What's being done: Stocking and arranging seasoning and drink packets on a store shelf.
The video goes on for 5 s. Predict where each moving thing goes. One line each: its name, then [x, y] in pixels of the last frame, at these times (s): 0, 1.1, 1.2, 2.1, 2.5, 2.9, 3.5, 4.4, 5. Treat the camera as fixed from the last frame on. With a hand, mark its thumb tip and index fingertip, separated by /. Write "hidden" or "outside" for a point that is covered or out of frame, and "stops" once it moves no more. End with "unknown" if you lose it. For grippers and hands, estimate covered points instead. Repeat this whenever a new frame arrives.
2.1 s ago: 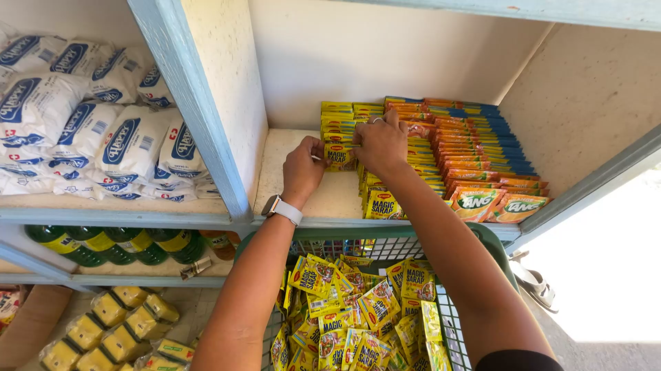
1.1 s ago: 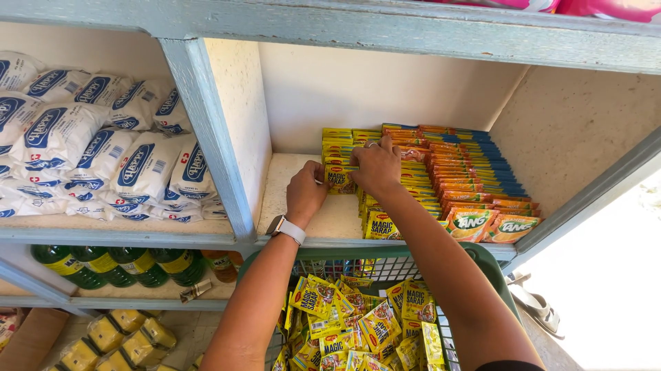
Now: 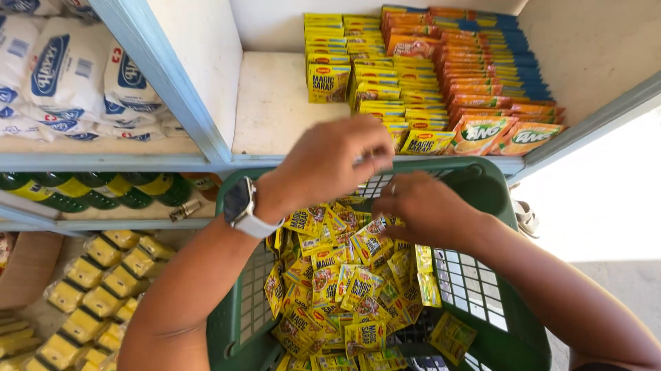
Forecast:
yellow Magic Sarap seasoning packet: hidden hidden hidden [343, 72] [329, 75] [328, 72] [330, 74] [334, 79] [334, 80]
left hand: [387, 163]/[383, 153] [348, 255]/[351, 244] [349, 249]/[357, 245] [331, 75]/[320, 39] [320, 77]/[310, 67] [320, 79]/[308, 69] [316, 77]/[308, 71] [318, 80]/[310, 75] [369, 93]/[363, 78]
right hand: [380, 236]/[379, 217] [395, 244]/[383, 224] [390, 243]/[379, 220] [359, 83]/[366, 85] [344, 66]/[346, 55] [345, 63]/[344, 55] [349, 63]/[351, 51] [350, 67]/[357, 54] [372, 161]/[374, 144]

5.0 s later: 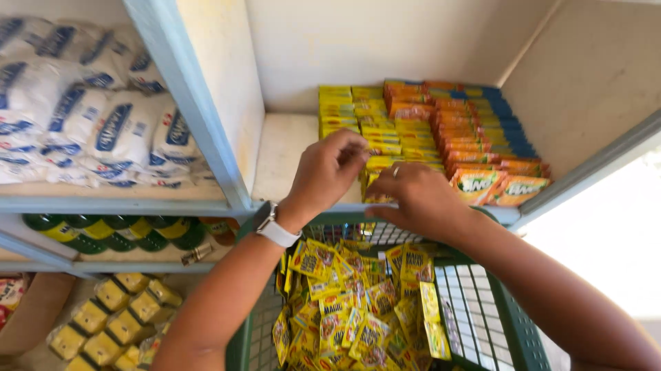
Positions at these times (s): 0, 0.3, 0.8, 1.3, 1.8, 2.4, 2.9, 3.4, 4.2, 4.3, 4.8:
yellow Magic Sarap seasoning packet: hidden hidden hidden hidden hidden [384, 259] [381, 216] [353, 150] [333, 159] stops
left hand: [368, 156]/[363, 145] [350, 326]/[380, 299] [380, 289]/[393, 291] [357, 274]/[361, 270] [360, 256]/[363, 257] [367, 257]/[368, 254] [384, 236]/[386, 188] [343, 152]/[342, 137] [320, 157]/[318, 148] [320, 158]/[317, 148] [321, 162]/[315, 154]
right hand: [373, 211]/[374, 197] [411, 292]/[393, 270] [396, 275]/[384, 255] [398, 278]/[385, 262] [397, 283]/[385, 262] [391, 272]/[390, 258] [398, 231]/[398, 234] [391, 152]/[390, 130] [349, 151]/[353, 148] stops

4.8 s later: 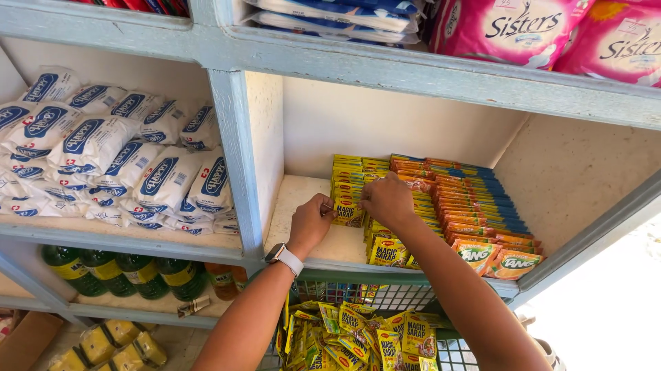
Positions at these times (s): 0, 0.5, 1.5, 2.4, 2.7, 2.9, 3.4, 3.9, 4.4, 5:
yellow Magic Sarap seasoning packet: hidden hidden hidden hidden hidden hidden [370, 325] [370, 349] [371, 266] [351, 196]
left hand: [336, 213]/[331, 206] [335, 218]/[330, 210] [335, 220]/[332, 213] [353, 305]/[354, 301] [343, 346]/[343, 347] [354, 358]/[352, 358] [350, 340]/[355, 336] [360, 335]/[365, 331] [362, 256]/[363, 238] [346, 209]/[340, 202]
right hand: [360, 206]/[366, 202] [359, 207]/[367, 198] [361, 207]/[369, 198] [389, 334]/[382, 315] [384, 368]/[376, 358] [390, 367]/[382, 355] [381, 340]/[381, 334] [373, 340]/[365, 327] [394, 263]/[395, 256] [368, 196]/[372, 192]

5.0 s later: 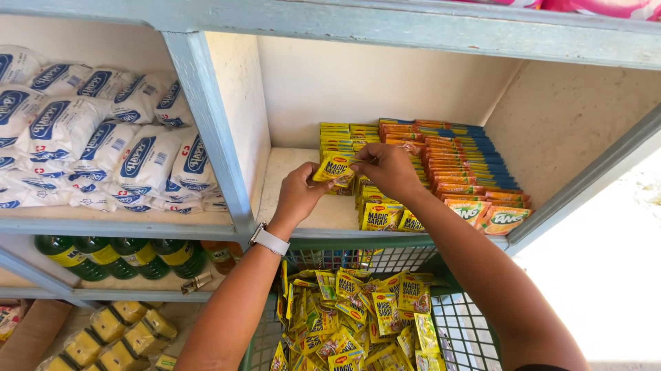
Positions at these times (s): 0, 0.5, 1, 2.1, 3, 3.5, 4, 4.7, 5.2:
yellow Magic Sarap seasoning packet: [336, 169] [331, 181] [338, 184] [343, 180] [343, 180] [343, 180] [343, 180] [343, 180] hidden
yellow Magic Sarap seasoning packet: hidden hidden hidden hidden hidden hidden [372, 311] [369, 251] [340, 176]
left hand: [333, 182]/[325, 175] [326, 173]/[324, 170] [332, 175]/[330, 169] [353, 214]/[350, 199] [355, 311]/[354, 309] [353, 304]/[354, 304] [360, 301]/[365, 299] [359, 247]/[361, 224] [329, 174]/[324, 162]
right hand: [354, 168]/[358, 163] [353, 167]/[356, 152] [351, 178]/[351, 171] [373, 263]/[370, 251] [390, 327]/[379, 315] [389, 313]/[376, 302] [379, 310]/[370, 286] [392, 248]/[392, 242] [355, 167]/[361, 164]

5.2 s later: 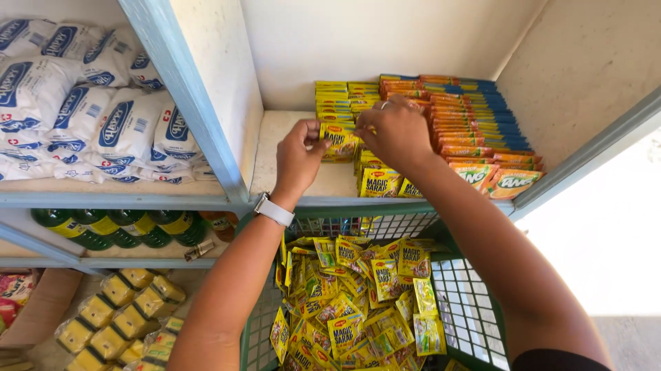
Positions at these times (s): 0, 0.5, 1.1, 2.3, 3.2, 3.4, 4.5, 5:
yellow Magic Sarap seasoning packet: [340, 142] [334, 149] [334, 154] hidden [337, 160] stops
left hand: [328, 141]/[322, 128] [326, 156]/[316, 149] [325, 158]/[317, 149] [342, 154]/[341, 146] [332, 297]/[333, 295] [359, 298]/[357, 299] [367, 268]/[370, 259] [367, 266]/[369, 256]
right hand: [356, 133]/[363, 129] [352, 146]/[355, 140] [353, 147]/[355, 141] [369, 179]/[374, 169] [392, 279]/[385, 265] [394, 282]/[385, 266] [386, 272]/[390, 267] [386, 273]/[388, 265]

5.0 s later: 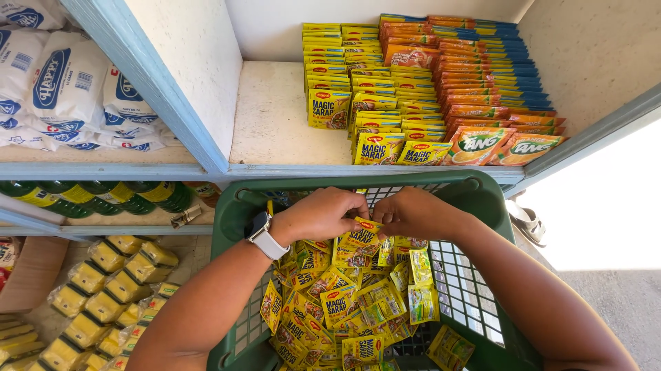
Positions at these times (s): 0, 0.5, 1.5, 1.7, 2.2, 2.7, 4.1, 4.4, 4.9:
yellow Magic Sarap seasoning packet: [362, 234] [350, 122] [326, 103] [328, 103] [329, 102] [329, 100] [325, 110] stops
left hand: [360, 230]/[362, 219] [345, 115]/[348, 102] [311, 100]/[306, 90] [311, 98]/[303, 84] [311, 99]/[303, 84] [312, 100]/[302, 82] [344, 253]/[341, 254] [345, 262]/[341, 259] [356, 277]/[347, 259]
right hand: [380, 238]/[383, 229] [379, 118]/[375, 108] [347, 96]/[343, 91] [348, 94]/[343, 88] [350, 91]/[343, 85] [348, 97]/[346, 82] [396, 260]/[386, 243] [394, 258]/[385, 240] [384, 257]/[384, 239]

